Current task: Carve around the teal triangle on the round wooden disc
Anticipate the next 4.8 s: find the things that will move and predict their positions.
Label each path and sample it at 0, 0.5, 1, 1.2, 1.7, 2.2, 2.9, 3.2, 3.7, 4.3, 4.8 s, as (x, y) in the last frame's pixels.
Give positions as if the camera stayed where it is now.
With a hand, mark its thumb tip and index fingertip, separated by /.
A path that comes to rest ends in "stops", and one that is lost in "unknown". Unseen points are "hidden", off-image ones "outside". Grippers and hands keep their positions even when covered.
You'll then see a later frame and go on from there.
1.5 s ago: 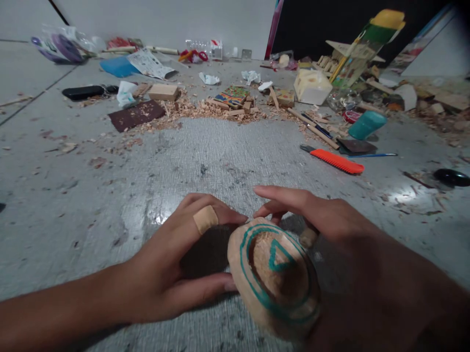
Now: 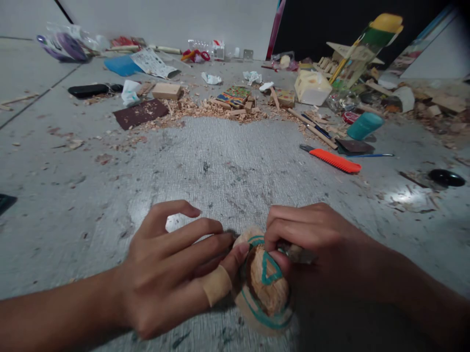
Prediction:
round wooden disc with teal triangle: (263, 281) (260, 273) (261, 272) (261, 275) (261, 279) (256, 226) (243, 209) (241, 208) (247, 213) (245, 211) (264, 317)
wooden-handled carving chisel: (296, 253) (318, 222) (307, 242) (302, 254) (296, 243) (320, 214) (303, 238) (297, 241) (294, 245) (296, 241) (345, 198)
left hand: (226, 250)/(236, 258) (228, 242)/(238, 237) (229, 244)/(242, 237) (230, 246)/(244, 238) (232, 252)/(243, 244) (231, 234)/(228, 233) (229, 215)/(222, 222) (229, 217)/(220, 221) (232, 222)/(224, 222) (229, 221)/(225, 220) (235, 295)/(240, 319)
right hand: (276, 259)/(276, 258) (288, 220)/(295, 228) (276, 246)/(265, 243) (275, 254)/(260, 253) (272, 251)/(277, 255) (287, 209)/(277, 211) (276, 238)/(283, 244) (273, 246)/(284, 251) (273, 247)/(281, 252) (274, 244)/(284, 250) (314, 192)/(303, 193)

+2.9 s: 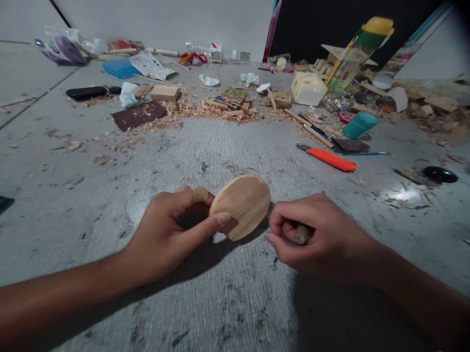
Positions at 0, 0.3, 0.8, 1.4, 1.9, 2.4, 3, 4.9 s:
round wooden disc with teal triangle: (241, 207) (239, 206) (245, 211) (243, 209) (263, 312) (262, 271) (252, 247) (252, 256)
wooden-handled carving chisel: (300, 235) (294, 238) (292, 242) (293, 238) (338, 194) (323, 212) (318, 216) (295, 239)
left hand: (227, 213)/(220, 220) (227, 215)/(219, 219) (230, 220)/(222, 220) (228, 219)/(223, 219) (234, 291)/(239, 315) (235, 271)/(245, 264) (236, 244)/(250, 215) (247, 295)/(250, 227)
right hand: (273, 235)/(280, 241) (271, 243)/(282, 248) (271, 245)/(279, 249) (272, 241)/(282, 247) (309, 188)/(299, 190) (320, 188)/(301, 212) (340, 219)/(300, 227) (272, 240)/(286, 267)

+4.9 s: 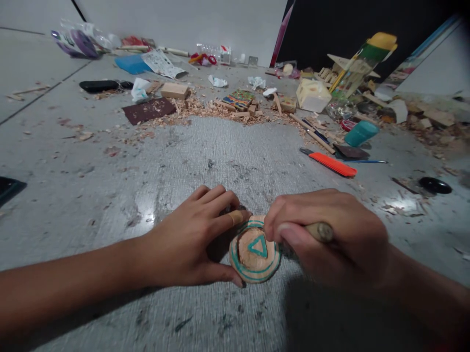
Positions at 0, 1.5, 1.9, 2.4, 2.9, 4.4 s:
round wooden disc with teal triangle: (255, 250) (255, 249) (255, 248) (255, 248) (255, 247) (245, 195)
wooden-handled carving chisel: (301, 231) (305, 223) (306, 231) (309, 249) (306, 238) (301, 191)
left hand: (249, 286)/(254, 223) (244, 284)/(251, 225) (245, 279)/(252, 223) (247, 281)/(252, 223) (250, 294)/(252, 224) (226, 214)/(231, 177)
right hand: (279, 230)/(291, 257) (298, 226)/(293, 245) (303, 236)/(306, 261) (288, 254)/(292, 273) (287, 238)/(292, 265) (298, 186)/(286, 203)

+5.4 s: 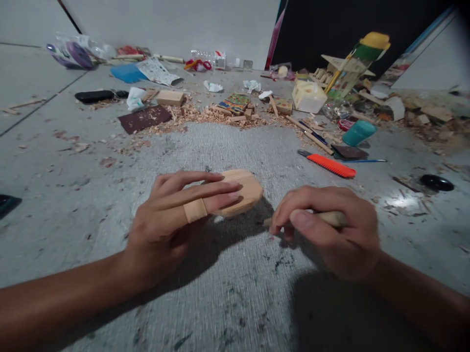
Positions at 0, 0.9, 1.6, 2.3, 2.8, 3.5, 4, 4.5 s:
round wooden disc with teal triangle: (236, 193) (210, 220) (204, 202) (205, 205) (206, 208) (209, 217) (210, 217) (213, 212)
wooden-handled carving chisel: (305, 220) (289, 193) (276, 188) (294, 199) (293, 153) (297, 174) (301, 224) (303, 232)
left hand: (214, 209)/(244, 200) (216, 202)/(221, 188) (202, 180)/(202, 166) (207, 183)/(206, 171) (208, 186)/(207, 176) (209, 193)/(215, 186) (211, 195)/(217, 189) (215, 190)/(222, 188)
right hand: (282, 212)/(281, 235) (272, 192)/(268, 205) (268, 185)/(269, 200) (285, 185)/(289, 201) (288, 167)/(278, 168) (286, 175)/(280, 182) (296, 223)/(289, 227) (291, 228)/(300, 241)

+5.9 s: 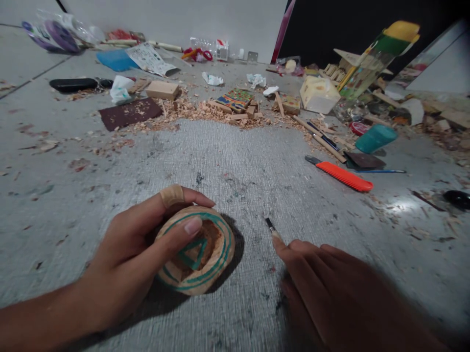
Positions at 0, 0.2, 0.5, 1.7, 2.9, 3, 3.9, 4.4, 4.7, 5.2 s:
round wooden disc with teal triangle: (195, 249) (194, 251) (195, 251) (195, 252) (194, 257) (193, 256) (195, 256) (193, 257) (195, 259) (195, 263)
wooden-handled carving chisel: hidden (287, 260) (285, 260) (286, 260) (285, 261) (286, 263) (285, 257) (309, 276) outside outside
left hand: (204, 217)/(211, 213) (203, 218)/(211, 213) (203, 218)/(209, 215) (201, 221)/(211, 216) (204, 223)/(211, 217) (205, 223)/(211, 218) (205, 224)/(210, 215) (203, 226)/(209, 218) (204, 230)/(209, 218) (206, 233)/(212, 222)

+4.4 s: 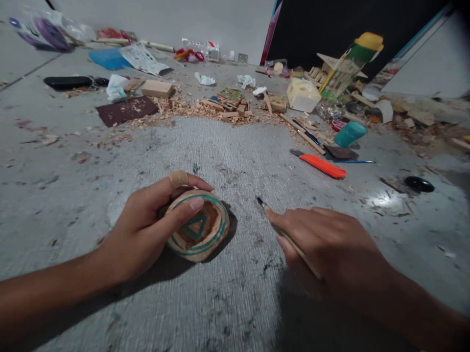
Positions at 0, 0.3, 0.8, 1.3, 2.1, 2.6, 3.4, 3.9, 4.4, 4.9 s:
round wooden disc with teal triangle: (196, 225) (198, 227) (198, 229) (198, 229) (197, 231) (199, 231) (198, 231) (200, 230) (202, 232) (208, 282)
wooden-handled carving chisel: (289, 238) (319, 307) (300, 303) (300, 306) (299, 306) (296, 293) (301, 309) (299, 301) (302, 279) (325, 300)
left hand: (204, 200)/(208, 196) (204, 202)/(208, 196) (206, 205)/(211, 198) (205, 205)/(210, 198) (206, 207)/(210, 199) (205, 207)/(210, 198) (206, 206)/(210, 198) (207, 206)/(211, 198) (210, 208)/(212, 201) (225, 256)/(238, 231)
right hand: (285, 237)/(267, 224) (313, 300)/(288, 288) (304, 299)/(277, 287) (300, 304)/(274, 288) (293, 304)/(267, 283) (290, 302)/(266, 282) (304, 303)/(276, 288) (301, 302)/(273, 292) (300, 275)/(279, 257) (317, 306)/(276, 308)

